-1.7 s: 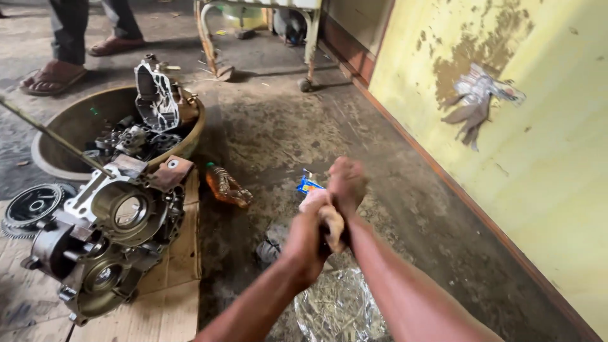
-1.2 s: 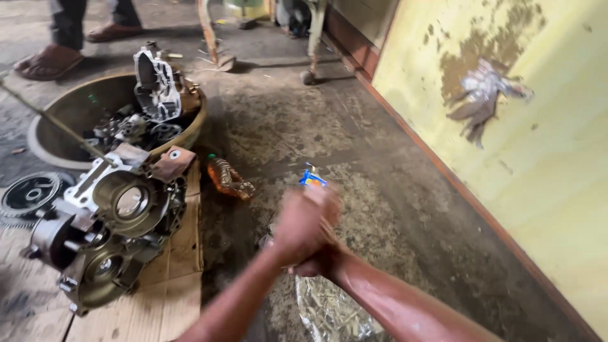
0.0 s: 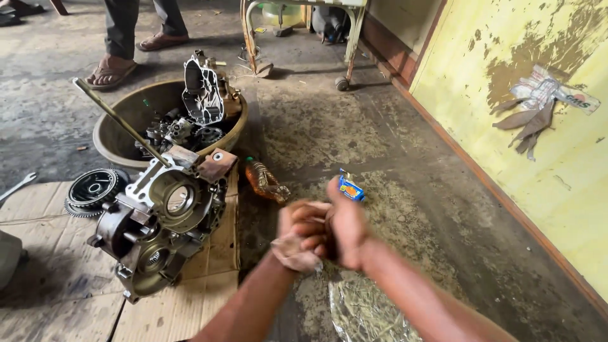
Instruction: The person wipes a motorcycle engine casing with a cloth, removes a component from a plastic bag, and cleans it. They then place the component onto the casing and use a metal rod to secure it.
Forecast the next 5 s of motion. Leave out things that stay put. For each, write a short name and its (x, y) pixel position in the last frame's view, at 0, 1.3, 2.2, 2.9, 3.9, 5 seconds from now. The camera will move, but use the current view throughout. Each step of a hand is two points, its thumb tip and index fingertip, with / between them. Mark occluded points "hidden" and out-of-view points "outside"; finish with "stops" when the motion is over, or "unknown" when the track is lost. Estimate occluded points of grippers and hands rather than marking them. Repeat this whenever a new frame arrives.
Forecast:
pink cloth rag: (296, 255) (323, 306) (346, 301) (168, 158) (192, 190) (196, 180)
metal engine casing with long stud rod: (161, 223) (146, 217) (128, 267) (148, 239) (92, 230) (84, 229)
left hand: (301, 203)/(316, 211) (85, 86)/(99, 98) (106, 116)/(124, 135) (191, 171)/(199, 171) (145, 112)/(160, 110) (149, 132)/(152, 129)
right hand: (337, 178)/(300, 210) (308, 303)/(322, 286) (322, 300)/(329, 273) (169, 148)/(160, 156) (183, 224)/(185, 214) (172, 205)/(185, 200)

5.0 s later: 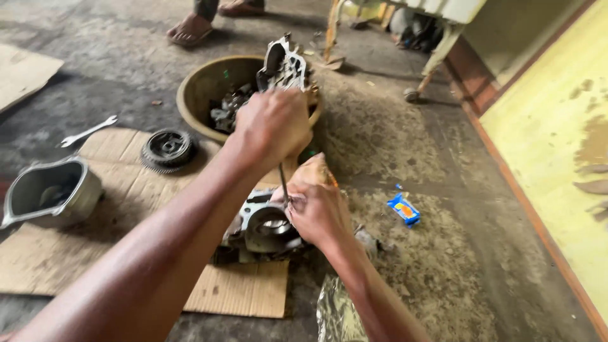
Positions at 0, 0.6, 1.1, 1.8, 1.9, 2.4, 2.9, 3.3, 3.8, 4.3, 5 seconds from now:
pink cloth rag: (308, 179) (301, 198) (305, 210) (336, 239) (328, 210) (274, 199) (263, 160) (267, 162) (318, 207) (334, 212) (323, 202)
metal engine casing with long stud rod: (266, 228) (266, 224) (268, 217) (267, 218) (266, 217) (262, 232) (264, 235) (262, 240) (265, 222) stops
left hand: (293, 130)/(293, 126) (298, 131)/(295, 129) (297, 125)/(307, 113) (299, 128)/(296, 122) (305, 125)/(298, 122) (334, 99)/(301, 123) (330, 27)/(324, 50) (344, 43)/(295, 102) (345, 99)/(299, 117) (327, 92)/(278, 118) (328, 98)/(289, 117)
right hand: (283, 198)/(293, 195) (298, 206)/(301, 201) (304, 193)/(311, 178) (296, 199)/(292, 203) (285, 185)/(281, 186) (272, 168)/(278, 153) (277, 121)/(281, 100) (287, 125)/(281, 117) (324, 217)/(315, 209) (324, 221)/(321, 217) (315, 236)/(314, 224)

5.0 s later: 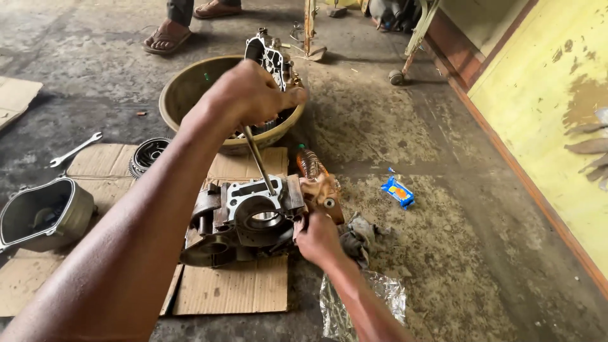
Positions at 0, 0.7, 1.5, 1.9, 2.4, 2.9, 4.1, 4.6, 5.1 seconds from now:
pink cloth rag: (313, 198) (310, 216) (305, 260) (317, 220) (291, 263) (332, 215) (339, 236) (267, 201) (280, 162)
metal engine casing with long stud rod: (249, 220) (247, 216) (240, 212) (243, 217) (241, 213) (245, 215) (250, 215) (236, 218) (239, 212)
left hand: (302, 92)/(266, 114) (290, 100)/(264, 101) (276, 104)/(256, 101) (278, 105)/(254, 106) (266, 102)/(247, 94) (283, 104)/(250, 96) (279, 111)/(265, 107) (279, 113)/(275, 106) (275, 118)/(282, 111)
right hand: (309, 231)/(307, 220) (304, 241)/(297, 231) (319, 245)/(316, 244) (300, 236)/(301, 226) (304, 264)/(302, 267) (331, 219)/(321, 203) (333, 212)/(332, 212) (301, 208)/(277, 207) (307, 190)/(288, 189)

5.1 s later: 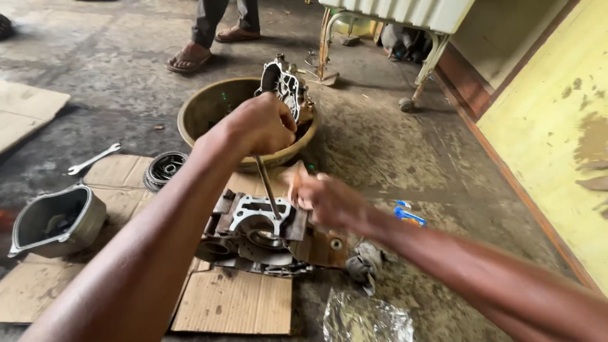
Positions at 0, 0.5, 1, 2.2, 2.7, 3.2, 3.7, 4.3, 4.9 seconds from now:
pink cloth rag: (298, 185) (300, 211) (324, 263) (316, 245) (307, 259) (320, 228) (311, 255) (344, 255) (355, 255)
metal engine casing with long stud rod: (255, 233) (255, 236) (262, 236) (265, 232) (266, 235) (263, 237) (262, 237) (259, 242) (258, 248)
left hand: (298, 143)/(305, 137) (286, 136)/(298, 131) (290, 138)/(296, 132) (304, 142)/(299, 130) (302, 139)/(293, 128) (297, 138)/(295, 129) (280, 130)/(273, 128) (280, 135)/(287, 127) (288, 138)/(295, 124)
right hand: (323, 216)/(304, 212) (313, 241)/(285, 233) (321, 246)/(317, 239) (309, 247)/(313, 223) (304, 242)/(308, 225) (322, 233)/(310, 227) (324, 255)/(316, 243) (344, 278)/(343, 277) (354, 277)/(341, 272)

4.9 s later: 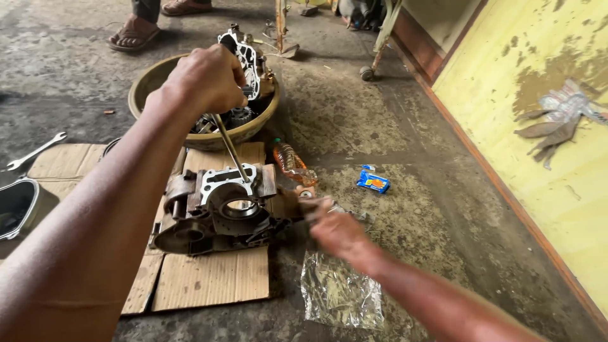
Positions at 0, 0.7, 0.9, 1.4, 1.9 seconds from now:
pink cloth rag: (319, 209) (310, 202) (319, 211) (307, 193) (297, 183)
metal engine casing with long stud rod: (224, 211) (227, 206) (228, 210) (225, 206) (207, 213)
left hand: (238, 102)/(243, 89) (248, 111)/(249, 93) (242, 107)/(238, 94) (247, 107)/(243, 96) (172, 131)/(156, 129)
right hand: (321, 228)/(308, 226) (306, 181)/(310, 195) (321, 191)/(319, 202) (298, 192)/(300, 184) (279, 177)/(302, 167)

